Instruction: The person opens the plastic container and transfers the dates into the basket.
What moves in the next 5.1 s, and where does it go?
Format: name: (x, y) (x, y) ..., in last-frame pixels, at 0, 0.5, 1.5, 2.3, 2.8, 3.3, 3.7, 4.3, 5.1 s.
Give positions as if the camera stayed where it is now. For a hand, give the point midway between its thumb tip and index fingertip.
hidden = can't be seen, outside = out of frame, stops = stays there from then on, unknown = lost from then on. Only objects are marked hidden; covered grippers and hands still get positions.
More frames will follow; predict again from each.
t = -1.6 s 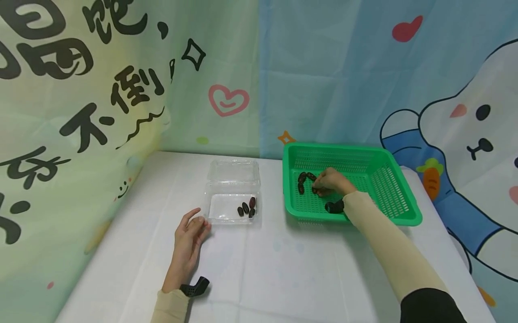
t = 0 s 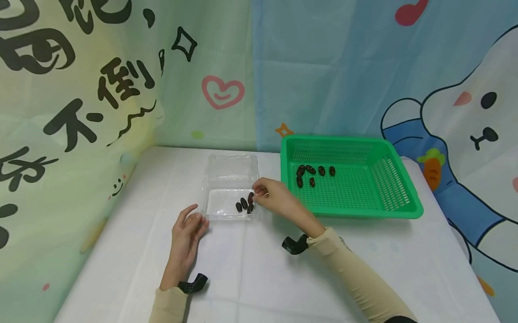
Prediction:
reddish brown date: (251, 197) hidden hidden hidden (233, 196) (237, 198) (243, 189) (266, 176) (291, 169)
right hand: (259, 193) (238, 195) (239, 192) (240, 198) (239, 195) (239, 191) (247, 183) (271, 170) (297, 165)

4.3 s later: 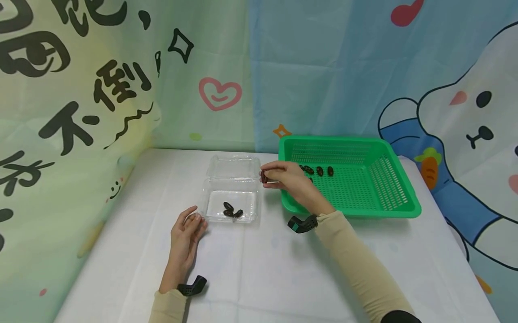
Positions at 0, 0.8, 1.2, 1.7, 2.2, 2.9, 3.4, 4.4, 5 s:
reddish brown date: (264, 177) (289, 170) (303, 170) (319, 179) (321, 183) stops
right hand: (269, 171) (295, 165) (310, 167) (322, 174) (324, 178) (327, 175) (317, 164) (261, 178) (242, 195)

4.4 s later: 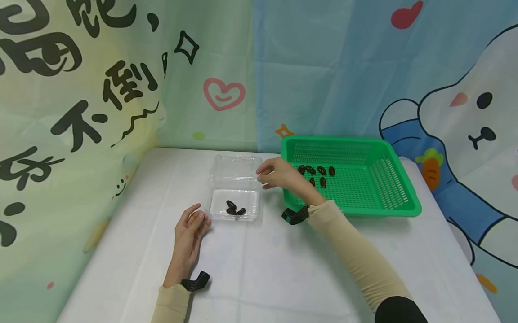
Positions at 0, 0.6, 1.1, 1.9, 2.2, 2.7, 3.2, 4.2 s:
dark brown date: (231, 205) (231, 205) (231, 205) (229, 203) (229, 203) (227, 199) (238, 190) (307, 169)
right hand: (264, 177) (245, 193) (238, 197) (235, 201) (235, 200) (233, 196) (243, 186) (314, 165)

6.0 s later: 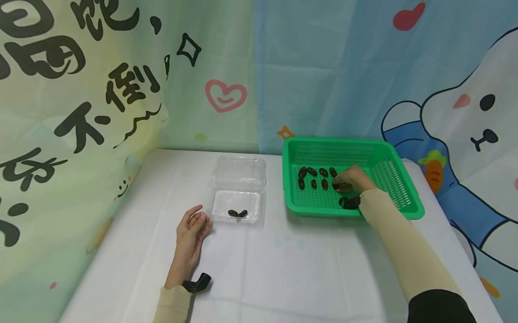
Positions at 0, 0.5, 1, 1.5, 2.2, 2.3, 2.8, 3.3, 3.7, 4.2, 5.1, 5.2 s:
dark brown date: (233, 214) (233, 214) (233, 214) (233, 214) (233, 214) (233, 214) (233, 214) (233, 214) (231, 212) (231, 211) (229, 205) (230, 203)
right hand: (341, 179) (339, 175) (325, 167) (295, 169) (257, 188) (253, 190) (241, 202) (238, 207) (238, 210) (237, 211) (236, 205) (236, 204)

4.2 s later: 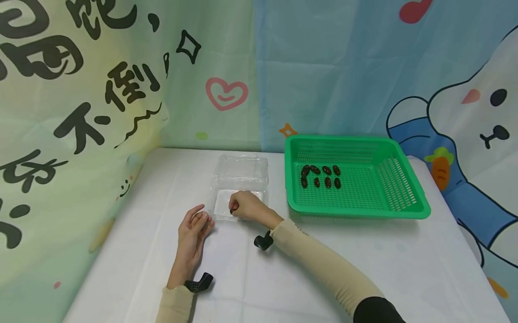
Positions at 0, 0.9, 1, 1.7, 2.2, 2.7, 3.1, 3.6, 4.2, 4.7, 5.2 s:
dark brown date: (233, 210) (231, 204) (232, 202) (251, 186) (283, 171) (318, 165) (335, 164) (347, 171) stops
right hand: (240, 210) (238, 204) (238, 203) (256, 184) (289, 168) (323, 161) (339, 160) (349, 165) (348, 166) (340, 161) (310, 162)

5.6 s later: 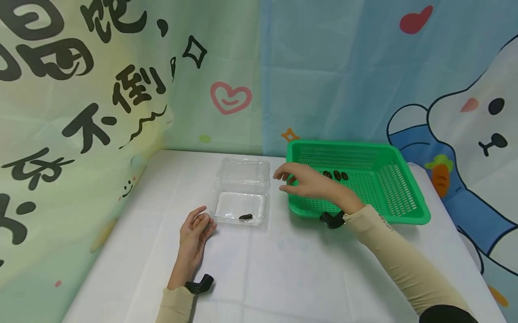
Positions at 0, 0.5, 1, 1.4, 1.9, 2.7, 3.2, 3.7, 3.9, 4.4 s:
dark brown date: (246, 217) (246, 217) (246, 217) (244, 218) (242, 218) (234, 210) (234, 202) (246, 189) (258, 181) (303, 167)
right hand: (284, 184) (261, 202) (253, 210) (250, 216) (247, 217) (238, 208) (240, 199) (252, 185) (265, 177) (310, 162)

